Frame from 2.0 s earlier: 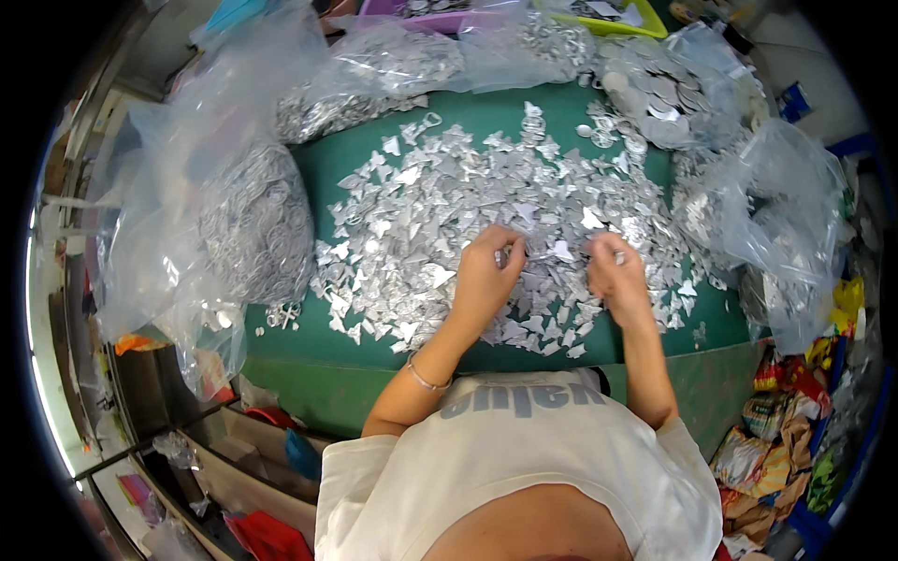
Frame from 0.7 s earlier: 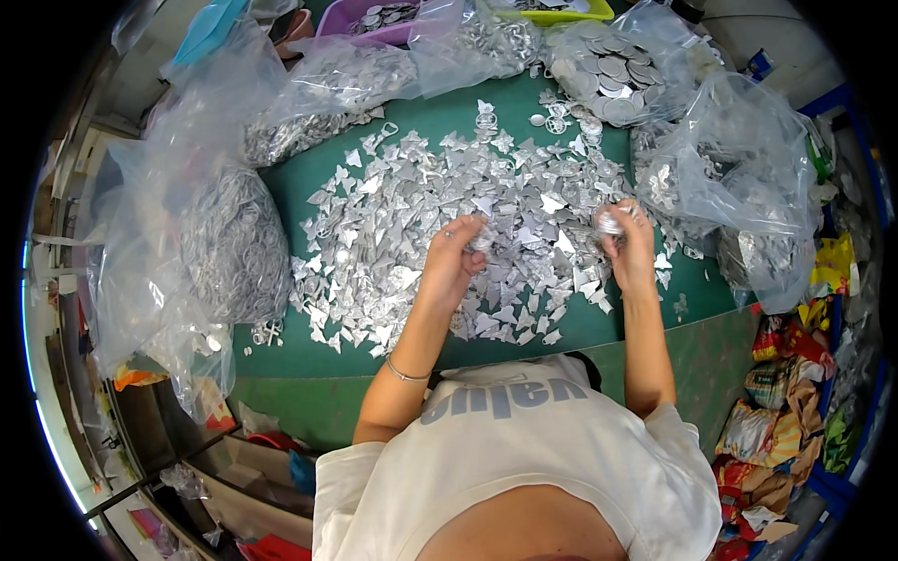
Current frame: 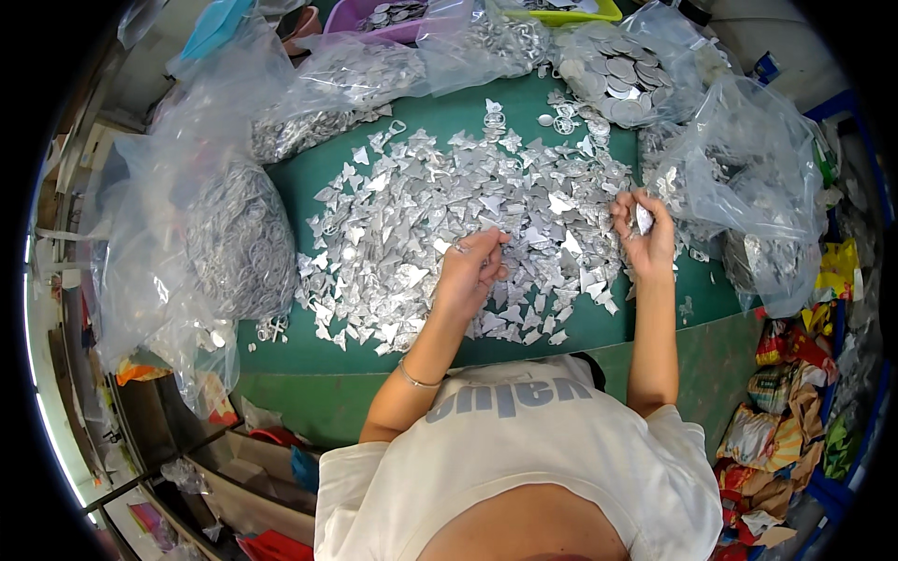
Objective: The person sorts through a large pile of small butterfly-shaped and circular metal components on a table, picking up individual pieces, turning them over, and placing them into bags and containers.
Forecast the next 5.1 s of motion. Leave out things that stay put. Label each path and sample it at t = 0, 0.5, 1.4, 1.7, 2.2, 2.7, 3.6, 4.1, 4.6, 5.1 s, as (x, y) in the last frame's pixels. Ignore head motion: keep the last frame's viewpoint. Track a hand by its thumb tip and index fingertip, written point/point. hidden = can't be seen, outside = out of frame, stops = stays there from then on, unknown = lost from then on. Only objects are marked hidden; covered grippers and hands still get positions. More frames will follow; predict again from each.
handful of silver metal pieces: (476, 251) (473, 253) hidden hidden hidden (539, 265) (559, 284) (572, 255) (556, 253) (560, 259)
small stack of silver metal pieces: (641, 219) hidden hidden (640, 221) (639, 239) (638, 259) (646, 223) hidden hidden hidden
left hand: (490, 231)/(506, 237) (502, 241)/(512, 236) (550, 251)/(553, 239) (559, 239)/(565, 228) (565, 274)/(566, 257) (565, 254)/(567, 252) (567, 252)/(576, 244) (564, 230)/(586, 232) (560, 226)/(561, 218) (562, 228)/(565, 222)
right hand: (632, 191)/(627, 191) (583, 193)/(602, 186) (612, 217)/(624, 209) (620, 215)/(625, 215) (601, 262)/(610, 237) (620, 252)/(612, 257) (627, 210)/(629, 209) (563, 268)/(582, 223) (623, 176)/(618, 154) (593, 231)/(591, 224)

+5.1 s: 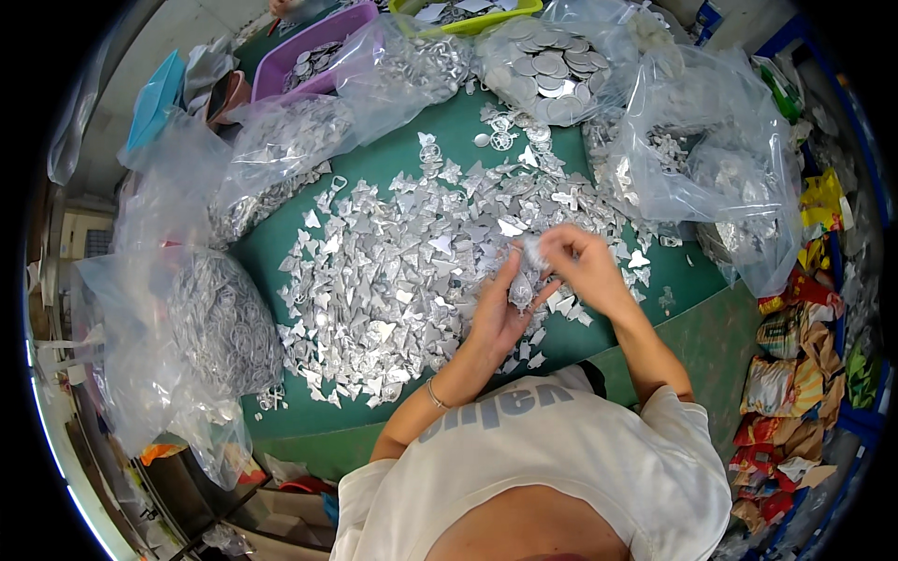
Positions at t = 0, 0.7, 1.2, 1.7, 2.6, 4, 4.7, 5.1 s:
handful of silver metal pieces: (522, 283) (504, 311) (502, 313) (496, 318) (512, 291) (471, 371) (450, 391) (450, 389)
small silver metal piece: hidden (653, 273) (820, 247) hidden hidden hidden hidden hidden
left hand: (517, 253)/(521, 244) (504, 280)/(506, 263) (502, 285)/(502, 270) (495, 287)/(497, 272) (519, 272)/(517, 258) (465, 355)/(464, 336) (455, 380)/(448, 366) (452, 377)/(447, 359)
right hand: (548, 250)/(546, 243) (660, 254)/(676, 246) (815, 255)/(831, 235) (705, 199)/(705, 164) (538, 295)/(568, 257) (482, 329)/(474, 305) (503, 257)/(498, 241) (500, 264)/(506, 261)

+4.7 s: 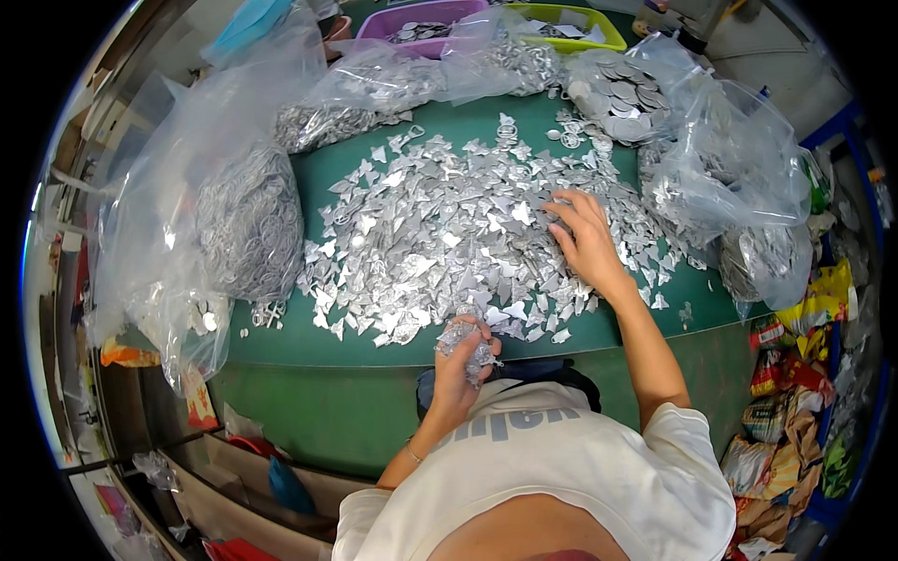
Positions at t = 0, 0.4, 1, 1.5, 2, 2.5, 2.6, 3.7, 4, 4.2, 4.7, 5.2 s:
handful of silver metal pieces: (467, 346) (468, 345) (492, 340) (484, 340) (473, 336) (454, 337) (453, 337) (424, 339) stops
left hand: (477, 335)/(473, 321) (475, 331)/(472, 314) (487, 320)/(493, 308) (485, 320)/(489, 307) (476, 321)/(482, 302) (458, 327)/(460, 309) (456, 328)/(458, 310) (427, 330)/(428, 311) (421, 326)/(422, 305) stops
right hand: (553, 229)/(553, 213) (548, 236)/(554, 236) (525, 290)/(526, 282) (541, 237)/(544, 242) (478, 270)/(470, 248) (514, 243)/(510, 231) (492, 239)/(487, 225) (439, 225)/(440, 216) (474, 211)/(474, 205) (475, 232)/(470, 218) (492, 227)/(495, 224) (477, 249)/(482, 244)

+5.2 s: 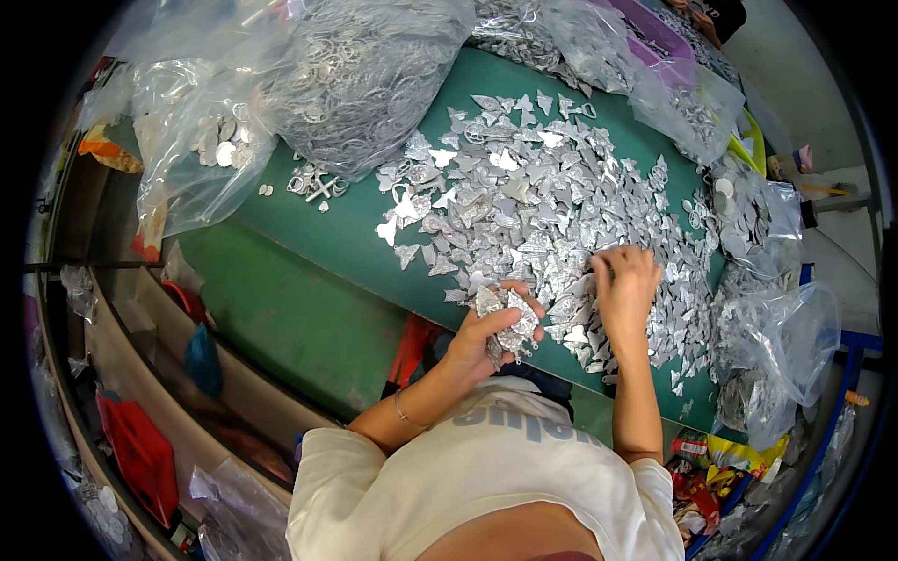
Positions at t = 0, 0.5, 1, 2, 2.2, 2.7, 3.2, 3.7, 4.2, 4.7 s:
left hand: (514, 312)/(522, 287) (526, 311)/(530, 293) (530, 314)/(535, 291) (515, 311)/(527, 288) (514, 311)/(526, 290) (505, 305)/(518, 274) (505, 322)/(526, 289) (506, 321)/(523, 295) (505, 318)/(522, 290) (495, 301)/(507, 274)
right hand: (596, 263)/(602, 262) (587, 273)/(599, 257) (595, 271)/(603, 260) (541, 262)/(555, 255) (548, 260)/(559, 256) (554, 289)/(556, 278) (572, 215)/(573, 212) (517, 235)/(531, 211) (545, 220)/(553, 218) (536, 281)/(535, 275)

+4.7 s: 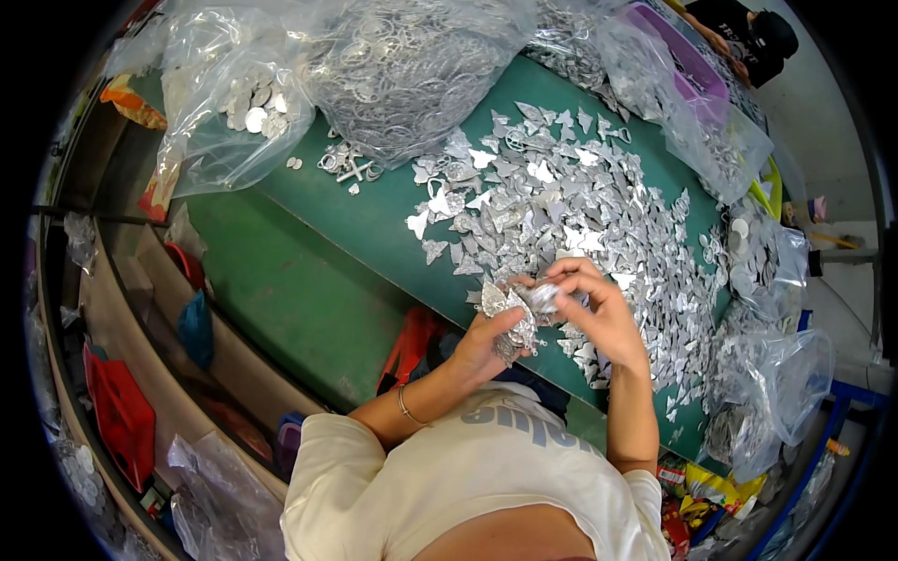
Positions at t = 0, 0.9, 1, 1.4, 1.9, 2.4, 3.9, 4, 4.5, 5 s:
handful of silver metal pieces: (512, 320) (496, 319) (492, 320) (489, 321) (485, 310) (484, 311) (483, 308) (482, 309) (477, 306) (566, 305)
small bunch of silver metal pieces: hidden hidden hidden hidden (540, 182) hidden (610, 201) (611, 217) (586, 290) hidden
left hand: (518, 308)/(530, 283) (489, 313)/(516, 286) (487, 316)/(514, 290) (485, 313)/(509, 287) (483, 305)/(506, 279) (480, 307)/(502, 282) (479, 306)/(500, 282) (476, 307)/(498, 282) (467, 296)/(488, 267) (573, 292)/(574, 273)
right hand: (559, 294)/(558, 287) (501, 222)/(511, 212) (484, 223)/(503, 210) (490, 216)/(507, 210) (543, 160)/(531, 163) (459, 175)/(483, 172) (624, 170)/(589, 159) (622, 189)/(584, 176) (619, 265)/(586, 243) (601, 306)/(600, 275)

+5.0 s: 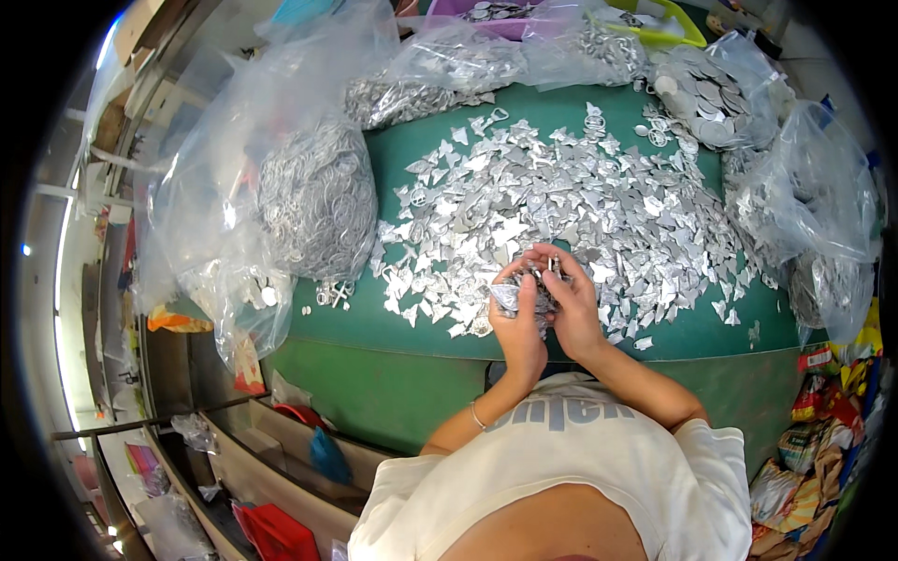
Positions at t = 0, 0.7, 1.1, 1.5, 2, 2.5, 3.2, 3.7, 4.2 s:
handful of silver metal pieces: (522, 293) (563, 267) (594, 242) (611, 233) (616, 232) (618, 236) (627, 238) (617, 242) (604, 247)
left hand: (522, 279)/(519, 262) (580, 272)/(560, 241) (611, 256)/(590, 215) (617, 243)/(604, 203) (610, 221)/(603, 190) (635, 238)/(611, 188) (631, 226)/(615, 182) (606, 258)/(610, 219) (601, 261)/(606, 218)
right hand: (547, 275)/(537, 249) (583, 255)/(576, 237) (615, 228)/(600, 212) (624, 229)/(612, 209) (624, 245)/(619, 213) (603, 239)/(612, 216) (640, 234)/(638, 216) (642, 227)/(635, 207) (616, 224)/(625, 203)

